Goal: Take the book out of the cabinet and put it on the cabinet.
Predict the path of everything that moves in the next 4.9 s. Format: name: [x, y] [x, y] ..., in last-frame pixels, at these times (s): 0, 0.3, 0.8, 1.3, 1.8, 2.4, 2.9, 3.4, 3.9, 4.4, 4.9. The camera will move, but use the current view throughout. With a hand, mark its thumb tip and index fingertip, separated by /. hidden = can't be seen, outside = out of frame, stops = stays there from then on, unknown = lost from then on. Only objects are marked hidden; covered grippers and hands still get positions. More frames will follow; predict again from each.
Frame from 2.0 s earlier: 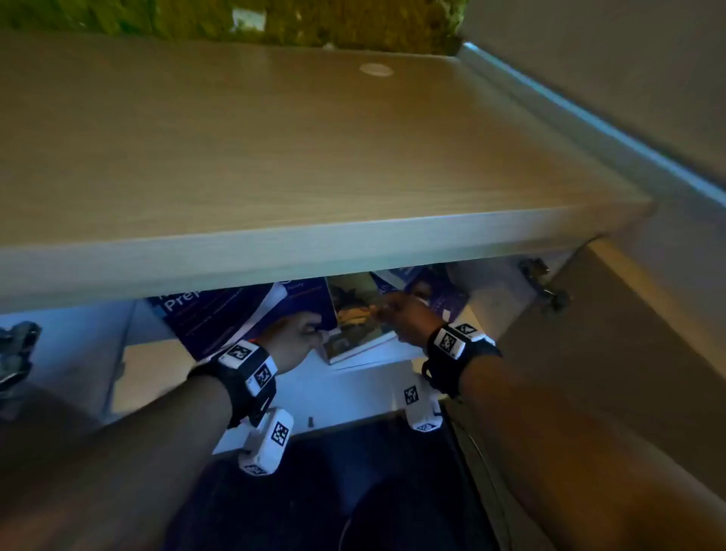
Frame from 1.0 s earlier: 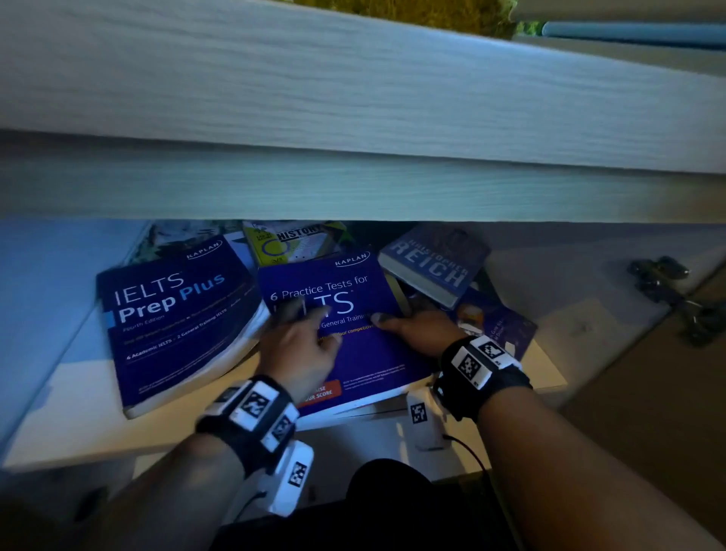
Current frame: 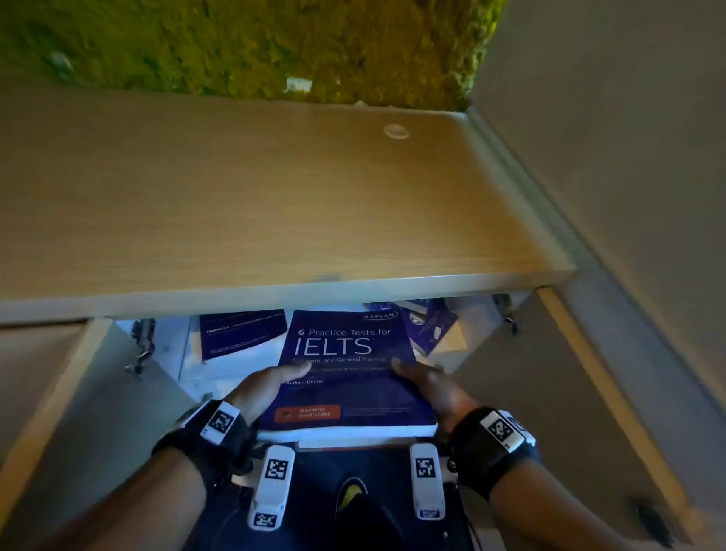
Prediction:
purple 6 Practice Tests for IELTS book: [349, 373] [413, 401] [489, 200] [475, 199] [483, 190] [488, 186] stops
blue Christopher Reich hardcover: [400, 295] [400, 295] [400, 295] [400, 295] [400, 295] [400, 295] [410, 282] [413, 307] [400, 322] [408, 361] [460, 327]
thin purple book: [429, 326] [429, 326] [429, 326] [429, 326] [429, 326] [429, 326] [403, 320] [425, 346] [393, 364] [363, 338] [380, 293]
left hand: [312, 361]/[316, 371] [369, 382]/[365, 397] [475, 187]/[468, 196] [478, 185]/[454, 192] [467, 194]/[440, 193] [386, 351]/[387, 351] [387, 291]/[378, 286] [405, 320]/[398, 332] [387, 323]/[383, 323] [387, 371]/[372, 353] [422, 357]/[402, 309]
right hand: [389, 364]/[379, 371] [506, 392]/[468, 386] [570, 184]/[552, 185] [527, 161]/[524, 172] [517, 212]/[512, 207] [435, 349]/[438, 350] [429, 283]/[431, 286] [429, 301]/[434, 303] [409, 325]/[411, 337] [419, 376]/[420, 376] [491, 348]/[477, 327]

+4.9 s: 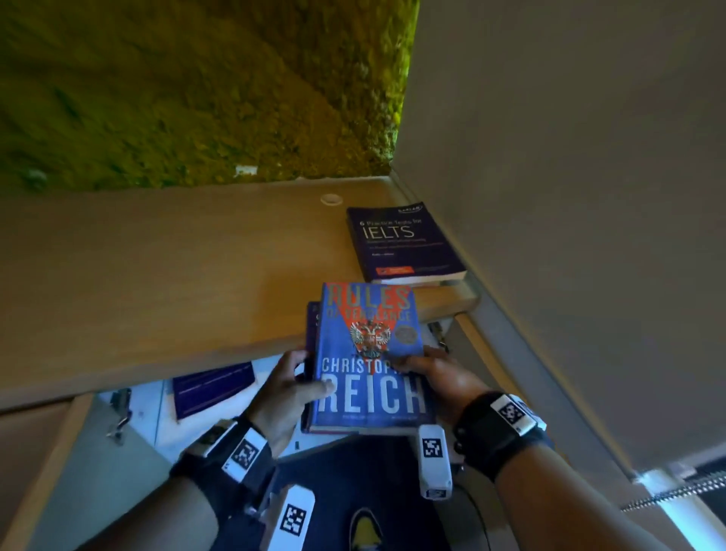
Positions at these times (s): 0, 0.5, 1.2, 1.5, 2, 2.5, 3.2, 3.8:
blue Christopher Reich hardcover: [369, 358] [325, 240] [316, 250] stops
thin purple book: [312, 341] [300, 288] [312, 293] stops
IELTS Prep Plus book: [213, 389] [213, 389] [213, 389] [213, 389] [214, 373] [214, 364] [242, 415] [222, 432]
left hand: [337, 384]/[325, 351] [302, 250]/[309, 219] [319, 267]/[289, 250] [265, 380]/[271, 369] [205, 399]/[194, 398] [192, 383]/[186, 389] [209, 421]/[203, 436] [138, 444]/[158, 454]
right hand: [389, 370]/[384, 356] [337, 234]/[343, 245] [340, 262]/[345, 260] [303, 358]/[308, 358] [254, 393]/[265, 393] [237, 362]/[242, 364] [258, 411]/[261, 412] [252, 420]/[252, 424]

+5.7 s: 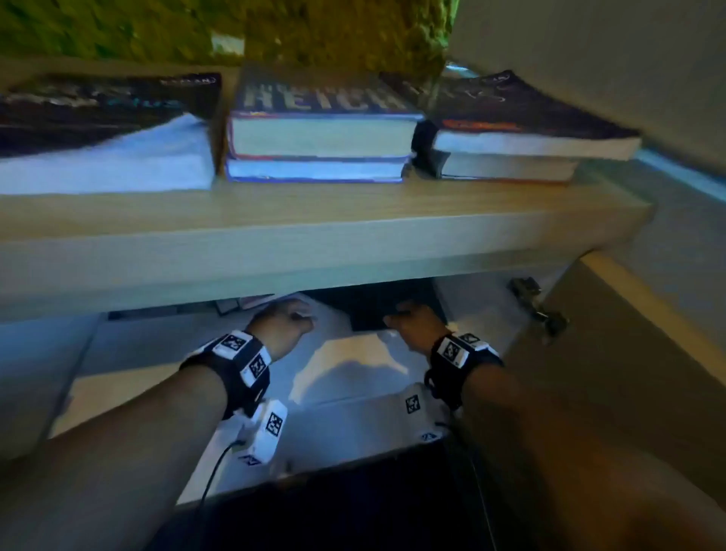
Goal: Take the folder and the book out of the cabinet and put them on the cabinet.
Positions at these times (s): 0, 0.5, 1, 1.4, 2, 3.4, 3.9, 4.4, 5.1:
dark green folders: [374, 303] [374, 284] [360, 287] [374, 288] [277, 287] outside hidden outside outside
yellow History book: [271, 274] [271, 274] [271, 274] [271, 274] [229, 263] hidden hidden hidden hidden
left hand: [319, 322]/[314, 319] [339, 297]/[328, 295] [333, 304]/[333, 303] [324, 312]/[323, 318] [228, 272]/[229, 284] outside unknown

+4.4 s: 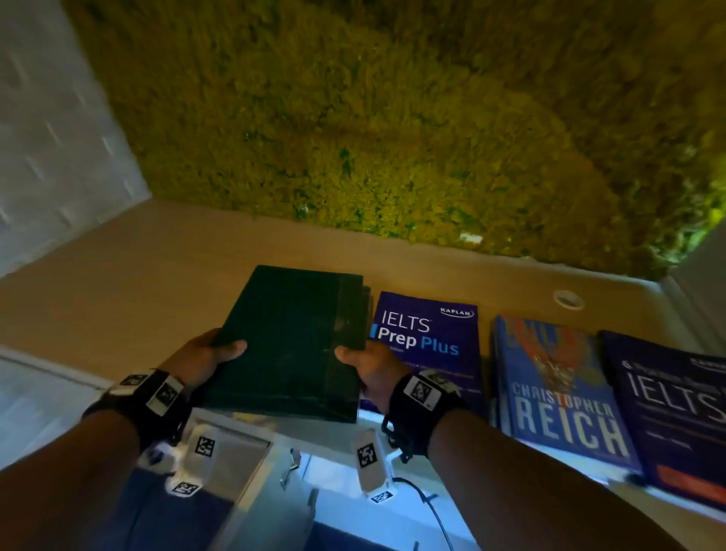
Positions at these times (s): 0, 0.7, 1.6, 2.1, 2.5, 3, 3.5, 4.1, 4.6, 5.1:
dark green folders: [293, 341] [300, 344] [244, 308] stops
blue picture book with white border: [431, 421] [431, 421] [431, 421] [454, 458] [441, 462] [448, 489] [448, 489] [448, 489] [448, 489] [401, 490]
Meat Dishes cookbook with green notebook: [530, 435] [530, 435] [530, 435] [530, 435] [527, 448] [523, 464] [514, 467] [527, 486] [545, 483] [439, 461]
left hand: [253, 344]/[247, 336] [270, 352]/[248, 329] [432, 485]/[424, 467] [447, 456]/[430, 435] [413, 448]/[405, 418] [509, 491]/[511, 453] [488, 483]/[484, 467] [516, 481]/[508, 463] [530, 477]/[534, 446] [425, 436]/[412, 394]
right hand: [331, 353]/[334, 351] [340, 365]/[352, 382] [496, 505]/[502, 514] [507, 437]/[516, 428] unknown

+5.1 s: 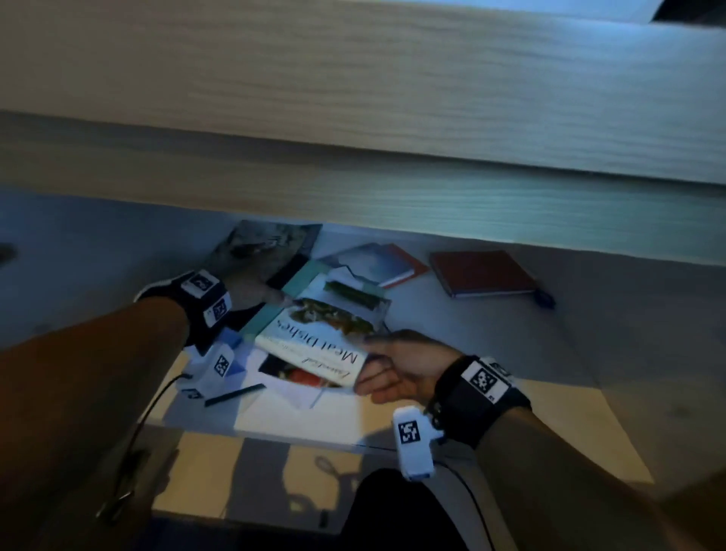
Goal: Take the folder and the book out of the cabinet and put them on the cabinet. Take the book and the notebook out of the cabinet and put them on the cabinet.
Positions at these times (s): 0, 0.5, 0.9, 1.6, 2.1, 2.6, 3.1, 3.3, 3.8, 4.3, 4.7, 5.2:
blue picture book with white border: [236, 369] [276, 411] [273, 486] hidden hidden outside outside stops
Meat Dishes cookbook with green notebook: [321, 324] [321, 335] [311, 363] hidden outside outside outside stops
gray-green magazine: [263, 248] [263, 248] hidden hidden hidden hidden hidden hidden hidden [252, 257] [242, 265] [257, 319]
mountain-cover book with orange booklet: [377, 265] [377, 265] hidden hidden hidden hidden hidden hidden hidden [357, 272] [359, 271] [362, 328]
left hand: [303, 299]/[287, 248] [288, 322]/[240, 325] [270, 361]/[242, 361] unknown
right hand: [352, 338]/[349, 367] [352, 332]/[352, 343] [336, 358]/[355, 375] unknown

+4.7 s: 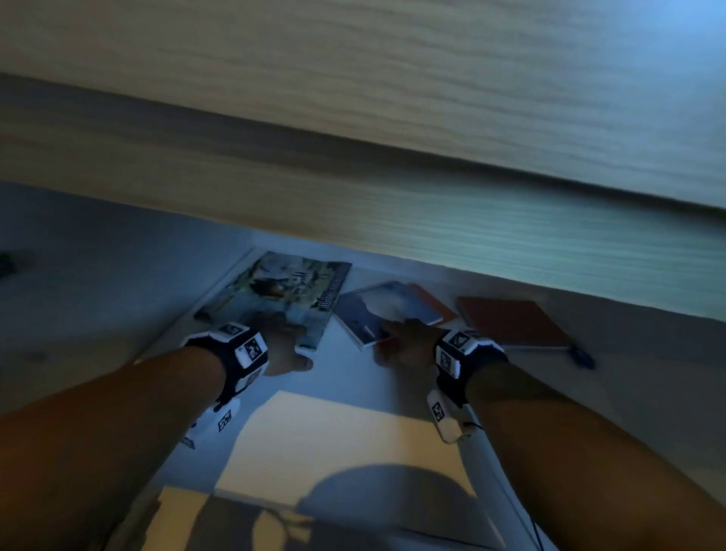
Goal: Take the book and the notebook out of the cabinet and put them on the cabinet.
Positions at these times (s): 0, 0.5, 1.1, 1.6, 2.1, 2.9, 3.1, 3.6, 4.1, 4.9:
gray-green magazine: [278, 298] [311, 368] [311, 368] [311, 368] [311, 368] [322, 515] [293, 529] outside hidden hidden
mountain-cover book with orange booklet: [388, 311] [397, 377] [416, 382] [434, 395] [423, 385] [307, 451] [251, 478] outside hidden hidden
red notebook: [513, 323] [513, 323] [527, 332] [526, 346] [550, 320] [336, 380] [275, 413] [245, 474] hidden hidden
left hand: [317, 357]/[304, 327] [366, 366]/[356, 374] [421, 400]/[405, 341] [416, 373]/[402, 352] [402, 318]/[389, 350] [305, 354]/[280, 333] [250, 384]/[210, 397] [204, 477]/[192, 471] unknown
right hand: [375, 358]/[381, 342] [439, 389]/[441, 386] [494, 370]/[500, 356] [498, 386]/[512, 353] [548, 325]/[537, 343] [363, 390]/[365, 395] [305, 414]/[304, 402] [273, 477]/[291, 497] unknown

